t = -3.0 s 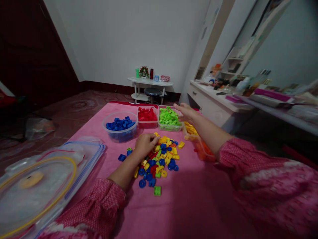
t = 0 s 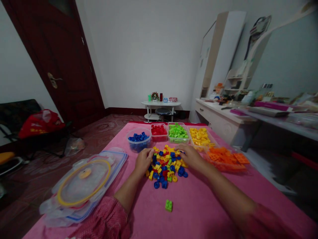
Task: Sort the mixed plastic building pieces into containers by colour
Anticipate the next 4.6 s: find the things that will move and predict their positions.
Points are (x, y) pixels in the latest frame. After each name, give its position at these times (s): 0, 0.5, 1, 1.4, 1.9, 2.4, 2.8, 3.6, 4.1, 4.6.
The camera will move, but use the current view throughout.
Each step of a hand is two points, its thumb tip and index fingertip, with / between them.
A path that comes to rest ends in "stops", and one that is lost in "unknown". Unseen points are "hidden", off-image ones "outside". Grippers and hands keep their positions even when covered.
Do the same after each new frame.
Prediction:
left hand: (153, 150)/(155, 151) (154, 152)/(157, 154) (153, 151)/(156, 156) (155, 154)/(157, 152) (157, 163)/(160, 161) (155, 162)/(162, 159) (161, 165)/(161, 161) (160, 163)/(159, 161) (155, 165)/(160, 163) (157, 160)/(163, 154)
right hand: (183, 154)/(174, 151) (176, 156)/(168, 150) (162, 162)/(159, 160) (167, 162)/(168, 162) (173, 149)/(169, 146) (169, 149)/(165, 148) (172, 147)/(169, 147) (173, 154)/(172, 149) (179, 148)/(177, 148) (170, 154)/(169, 155)

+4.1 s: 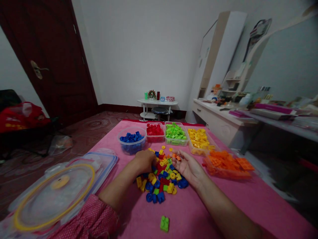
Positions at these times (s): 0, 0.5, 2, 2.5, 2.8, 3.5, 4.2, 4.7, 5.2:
small orange piece: (178, 158) (169, 163) hidden hidden hidden hidden hidden hidden hidden
small red piece: hidden hidden hidden hidden hidden (165, 154) (160, 130) hidden hidden
left hand: (150, 169)/(155, 168) (152, 165)/(160, 158) (155, 152)/(158, 152) (157, 154)/(159, 154) (156, 153)/(159, 153) (152, 153)/(156, 152) (152, 155)/(157, 154) (153, 155)/(157, 153) (155, 155)/(159, 154)
right hand: (178, 151)/(176, 151) (167, 158)/(167, 158) (196, 159)/(194, 160) (194, 163)/(194, 168) (183, 158)/(182, 155) (165, 153)/(165, 151) (162, 132)/(160, 129) (161, 152)/(160, 152) (165, 152)/(164, 150)

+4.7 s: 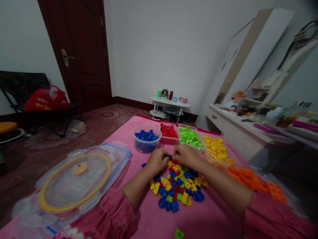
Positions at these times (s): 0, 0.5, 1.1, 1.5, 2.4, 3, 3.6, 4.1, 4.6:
handful of blue pieces: hidden hidden hidden hidden (170, 157) (176, 156) (181, 161) (167, 144) (159, 138)
left hand: (167, 159)/(171, 156) (170, 159)/(174, 159) (174, 165)/(175, 168) (180, 154)/(174, 163) (171, 160)/(174, 155) (176, 151)/(175, 159) unknown
right hand: (176, 157)/(175, 157) (181, 157)/(179, 155) (181, 162)/(178, 158) (176, 161)/(177, 156) (191, 157)/(187, 155) (194, 170)/(192, 168) (188, 165)/(185, 167) (195, 152)/(191, 151) (175, 223)/(160, 198)

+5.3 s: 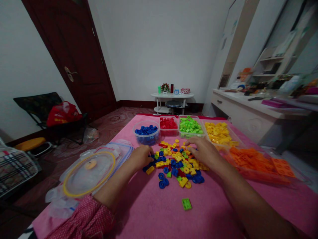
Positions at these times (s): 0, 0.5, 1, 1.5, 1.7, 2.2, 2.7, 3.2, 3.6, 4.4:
handful of blue pieces: hidden hidden hidden (168, 144) (168, 145) (172, 152) (174, 150) (176, 148) (170, 137) hidden
left hand: (152, 159)/(154, 155) (169, 146)/(169, 145) (174, 150)/(178, 147) (169, 140)/(171, 144) (173, 137)/(171, 146) (173, 159)/(175, 155) (171, 156)/(172, 154) (178, 137)/(183, 142) (171, 127)/(178, 132) (174, 144)/(177, 142)
right hand: (190, 148)/(185, 145) (194, 150)/(189, 144) (195, 151)/(190, 147) (181, 148)/(176, 143) (181, 148)/(176, 145) (206, 180)/(200, 175) (191, 156)/(190, 156) (180, 143)/(180, 138) (189, 134)/(189, 134) (193, 153)/(184, 144)

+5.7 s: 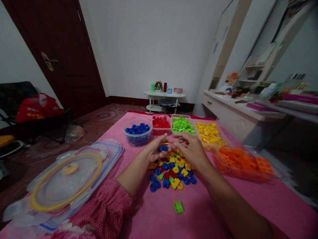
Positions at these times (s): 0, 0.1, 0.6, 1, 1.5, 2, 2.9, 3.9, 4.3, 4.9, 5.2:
handful of blue pieces: (163, 148) hidden hidden hidden hidden (168, 153) hidden (167, 150) (166, 153) (147, 125) hidden
right hand: (176, 143)/(172, 136) (171, 152)/(167, 151) (173, 156)/(169, 153) (171, 160)/(169, 157) (175, 160)/(173, 159) (176, 163)/(172, 160) (183, 146)/(178, 143) (176, 144)/(175, 146) (170, 142)/(167, 140) (180, 137)/(177, 138) (152, 185)/(146, 169)

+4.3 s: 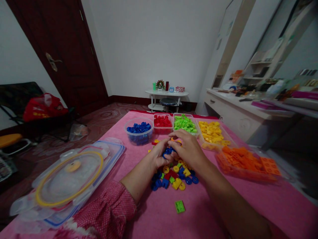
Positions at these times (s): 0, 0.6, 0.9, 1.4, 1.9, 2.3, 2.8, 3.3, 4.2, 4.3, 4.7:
handful of blue pieces: (168, 152) (148, 124) hidden hidden hidden hidden hidden hidden hidden hidden hidden
handful of yellow pieces: hidden hidden hidden hidden hidden hidden hidden hidden (174, 147) (175, 147) (187, 136)
left hand: (175, 139)/(179, 146) (152, 123)/(153, 123) (158, 127)/(160, 127) (160, 132)/(162, 133) outside/(228, 220) (206, 189)/(207, 179) (170, 153)/(176, 151) (156, 152)/(158, 150) (175, 144)/(178, 145) (176, 143)/(177, 138) (174, 137)/(172, 134)
right hand: (171, 141)/(168, 139) (182, 137)/(178, 137) (153, 184)/(147, 168) (168, 157)/(165, 158) (192, 137)/(190, 138) (188, 140)/(186, 141) (189, 142)/(187, 143) (185, 151)/(180, 145) (175, 149)/(171, 136) (174, 149)/(169, 136) (184, 139)/(182, 133)

